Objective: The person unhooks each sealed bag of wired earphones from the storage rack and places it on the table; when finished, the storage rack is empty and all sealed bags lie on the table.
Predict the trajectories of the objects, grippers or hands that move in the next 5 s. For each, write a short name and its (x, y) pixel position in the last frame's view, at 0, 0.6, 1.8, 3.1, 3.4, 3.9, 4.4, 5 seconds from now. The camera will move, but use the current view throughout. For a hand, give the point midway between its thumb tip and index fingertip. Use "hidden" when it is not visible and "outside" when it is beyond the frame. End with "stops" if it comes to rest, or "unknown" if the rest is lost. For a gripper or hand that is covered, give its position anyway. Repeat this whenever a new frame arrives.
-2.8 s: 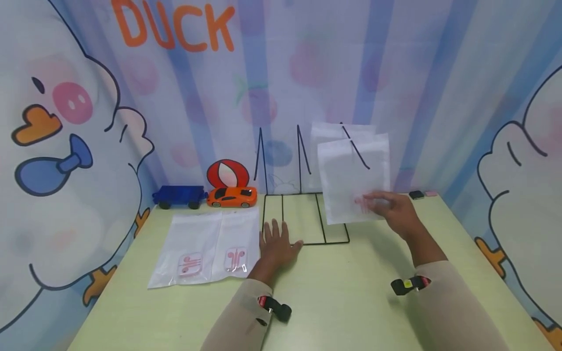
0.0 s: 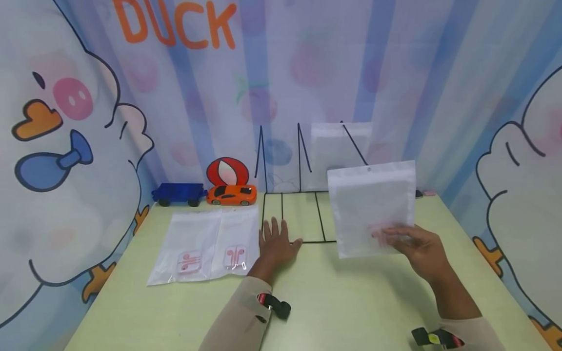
white bag with pink earphones: hidden (380, 212) (387, 229) (384, 235) (385, 234) (372, 228) stops
right hand: (379, 233) (382, 235) (385, 240) (389, 242) (389, 242) (392, 235) (377, 217) (364, 197)

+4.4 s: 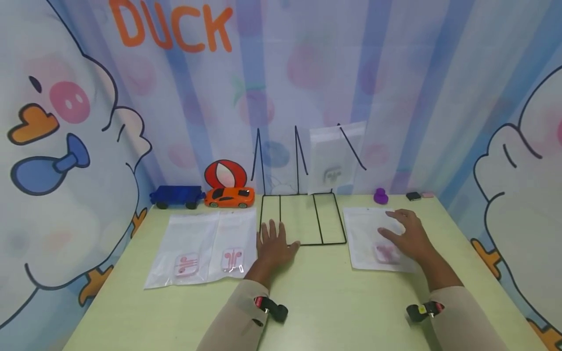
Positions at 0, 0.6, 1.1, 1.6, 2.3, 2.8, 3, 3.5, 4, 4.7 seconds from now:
white bag with black earphones: (337, 157) (337, 157) (337, 157) (337, 157) (337, 157) (340, 158) (339, 158) (338, 158) (337, 161) (347, 167)
right hand: (375, 219) (361, 198) (352, 187) (346, 179) (340, 178) (335, 185) (334, 184) (330, 182) (332, 185) (349, 190)

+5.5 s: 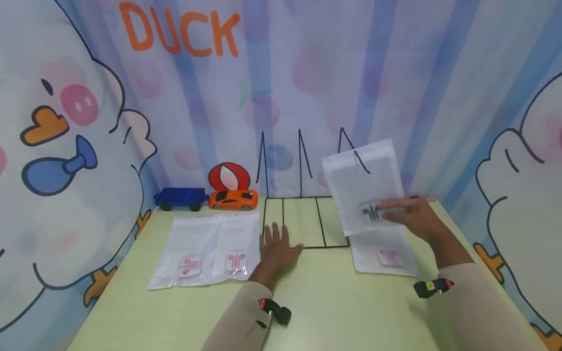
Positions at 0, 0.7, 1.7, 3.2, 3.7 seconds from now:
white bag with black earphones: (365, 187) (374, 200) (382, 213) (421, 242) (428, 246)
right hand: (373, 208) (383, 222) (390, 236) (424, 245) (429, 247)

